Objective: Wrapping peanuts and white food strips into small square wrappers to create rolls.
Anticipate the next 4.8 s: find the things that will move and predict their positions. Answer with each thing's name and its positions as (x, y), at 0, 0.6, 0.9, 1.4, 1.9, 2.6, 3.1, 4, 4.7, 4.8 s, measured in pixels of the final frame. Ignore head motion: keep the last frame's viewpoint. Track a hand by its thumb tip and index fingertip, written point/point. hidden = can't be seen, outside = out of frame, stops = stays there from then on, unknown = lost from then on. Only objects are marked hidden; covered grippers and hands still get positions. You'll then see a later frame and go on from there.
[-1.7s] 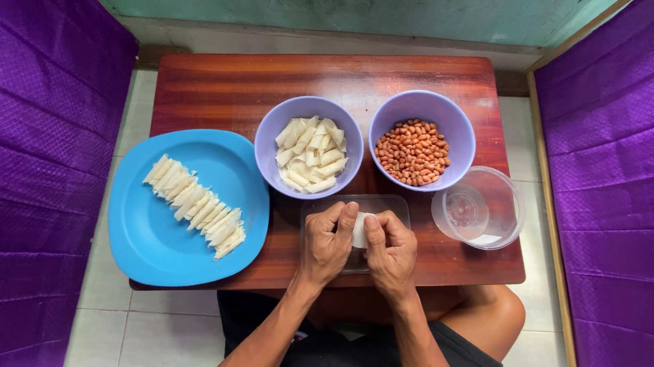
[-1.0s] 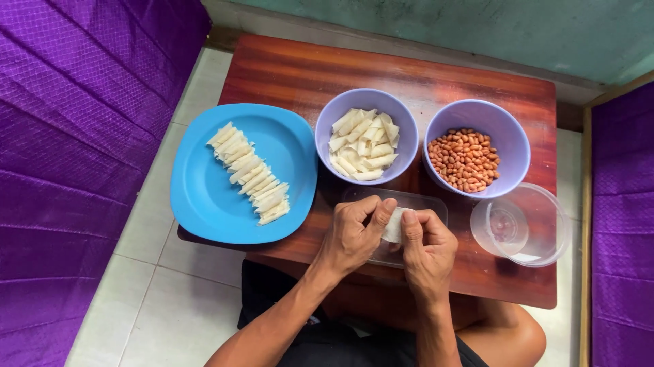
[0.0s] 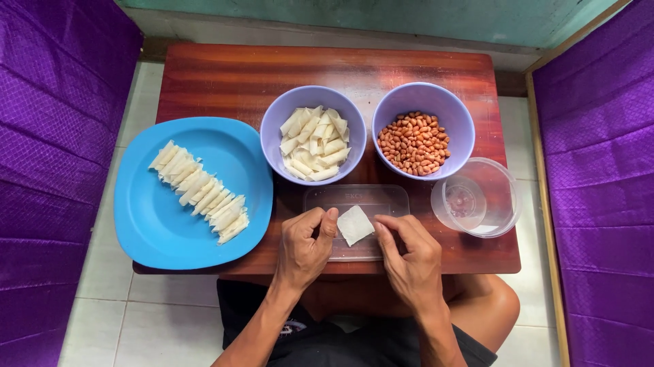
small white square wrapper: (355, 225) (355, 225) (355, 225) (355, 225) (355, 225) (368, 216) (363, 215) stops
left hand: (335, 207)/(332, 241) (396, 97)/(408, 95) (388, 88)/(404, 82) (400, 96)/(408, 90) (350, 235)/(355, 230) (359, 233)/(359, 229) (361, 237)/(359, 232) (356, 234)/(355, 229) stops
right hand: (377, 223)/(371, 217) (423, 147)/(414, 140) (400, 142)/(401, 143) (432, 134)/(422, 138) (372, 234)/(363, 232) (376, 229)/(370, 223) (366, 229)/(364, 225) (364, 235)/(363, 221) (368, 245)/(364, 232) (366, 243)/(360, 228)

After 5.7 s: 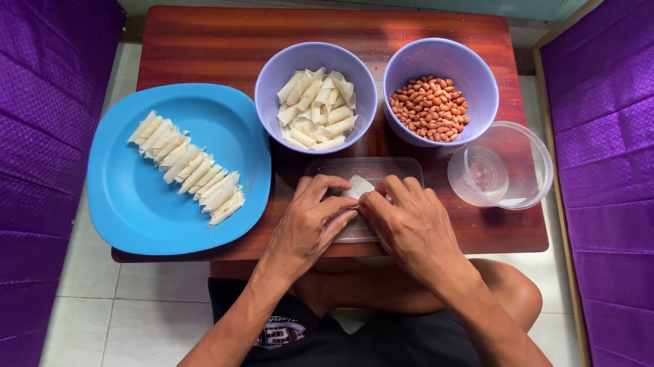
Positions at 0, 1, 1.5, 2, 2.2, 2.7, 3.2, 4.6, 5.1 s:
small white square wrapper: (358, 189) (360, 190) (362, 192) (366, 194) (367, 193) (369, 192) (370, 194) (375, 196) (376, 202)
left hand: (355, 212)/(358, 205) (355, 207)/(355, 204) (358, 207)/(357, 205) (361, 207)/(361, 203) (360, 207)/(357, 205) (360, 206)/(358, 204) (360, 208)/(357, 205) (375, 208)/(373, 200) (376, 216)/(365, 212)
right hand: (368, 205)/(369, 205) (367, 204)/(365, 203) (368, 204)/(370, 204) (369, 205)/(370, 205) (368, 207)/(371, 204) (372, 203)/(372, 203) (372, 201)/(372, 202) (382, 204)/(373, 204) (383, 217)/(372, 209)

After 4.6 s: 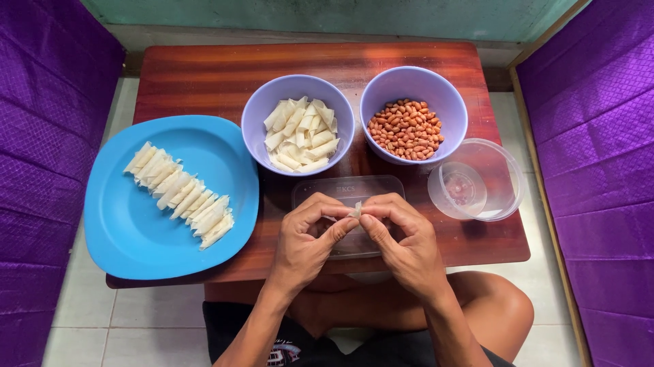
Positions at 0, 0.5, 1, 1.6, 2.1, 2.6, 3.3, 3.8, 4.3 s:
small white square wrapper: (357, 210) (358, 216) (363, 230) (358, 217) (357, 221) (364, 218) (425, 199) stops
left hand: (358, 221)/(355, 214) (359, 229)/(348, 226) (357, 229)/(362, 212) (357, 224)/(357, 216) (360, 233)/(360, 224) (365, 230)/(364, 222) (429, 202)/(421, 195) (418, 202)/(410, 177) (421, 206)/(413, 182)
right hand: (364, 217)/(355, 218) (365, 229)/(356, 222) (364, 226)/(357, 238) (371, 240)/(378, 221) (367, 240)/(365, 233) (372, 239)/(371, 232) (439, 208)/(457, 184) (445, 231)/(446, 192) (443, 227)/(451, 208)

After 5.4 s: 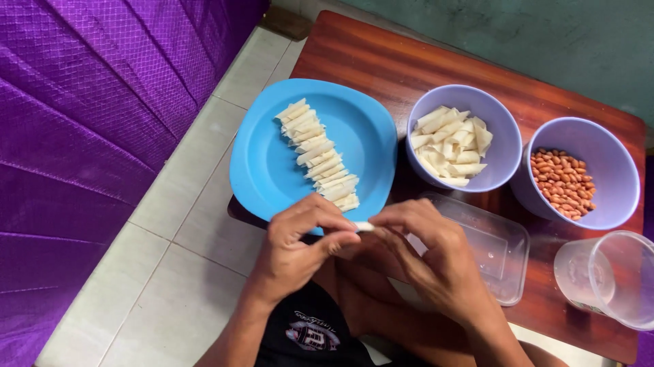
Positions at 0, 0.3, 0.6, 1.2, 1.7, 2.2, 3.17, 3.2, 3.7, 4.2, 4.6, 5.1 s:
small white square wrapper: (362, 226) (312, 170) (310, 168) (309, 169) (314, 170) (312, 172) (315, 169) (315, 170) hidden hidden hidden hidden
left hand: (357, 241)/(353, 232) (303, 176)/(304, 163) (302, 178)/(305, 168) (298, 168)/(303, 167) (305, 175)/(308, 168) (305, 179)/(305, 178) (307, 177)/(305, 175) (308, 177)/(306, 174) (432, 279)/(437, 270) (450, 274)/(453, 273) (455, 281)/(447, 284) (454, 277)/(440, 290)
right hand: (379, 241)/(373, 226) (327, 168)/(330, 172) (319, 163)/(323, 168) (325, 167)/(325, 172) (326, 171)/(329, 176) (323, 172)/(328, 177) (331, 167)/(331, 171) (332, 167)/(332, 171) (448, 253)/(444, 243) (418, 280)/(427, 280) (419, 282)/(426, 284) (409, 286)/(422, 285)

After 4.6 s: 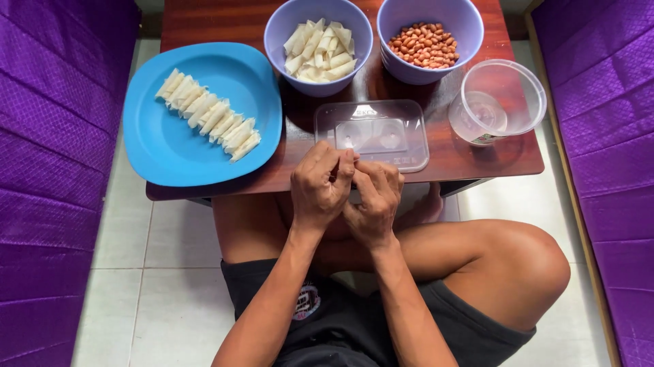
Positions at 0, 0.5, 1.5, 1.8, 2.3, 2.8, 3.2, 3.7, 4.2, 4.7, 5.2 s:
small white square wrapper: hidden hidden hidden hidden hidden hidden (370, 67) (387, 118) (385, 117) (388, 114) (384, 118)
left hand: (352, 152)/(356, 161) (345, 146)/(347, 166) (353, 151)/(349, 152) (348, 144)/(346, 144) (321, 35)/(328, 31) (339, 56)/(338, 49) (365, 69)/(359, 78) (389, 135)/(382, 127) (381, 125)/(387, 111) (380, 126)/(386, 114) (378, 121)/(380, 117)
right hand: (340, 174)/(343, 171) (334, 181)/(340, 174) (385, 189)/(362, 166) (367, 189)/(357, 166) (382, 76)/(377, 51) (382, 61)/(376, 39) (377, 78)/(381, 52) (398, 117)/(398, 100) (392, 123)/(388, 116) (399, 128)/(393, 125) (389, 135)/(392, 122)

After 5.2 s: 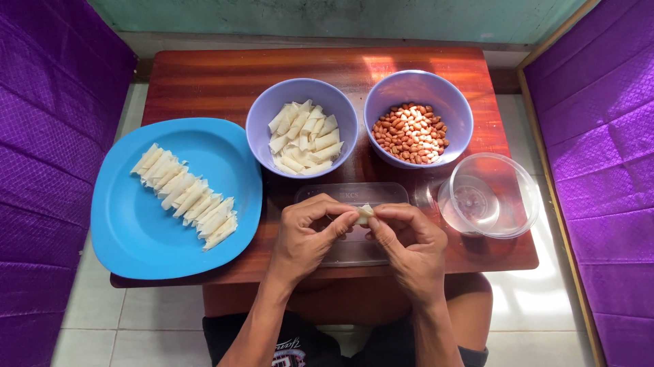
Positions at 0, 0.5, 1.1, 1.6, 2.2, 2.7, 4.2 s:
small white square wrapper: (365, 213) (363, 218) (365, 220) (369, 223) (364, 219) (353, 222) (360, 210)
left hand: (357, 221)/(360, 214) (363, 221)/(365, 217) (363, 225)/(366, 222) (369, 232)/(368, 212) (360, 234)/(359, 227) (347, 217)/(348, 208) (383, 107)/(393, 98)
right hand: (371, 227)/(375, 214) (367, 217)/(370, 208) (369, 220)/(375, 204) (380, 211)/(385, 198) (374, 217)/(382, 192) (357, 216)/(358, 200) (433, 122)/(422, 113)

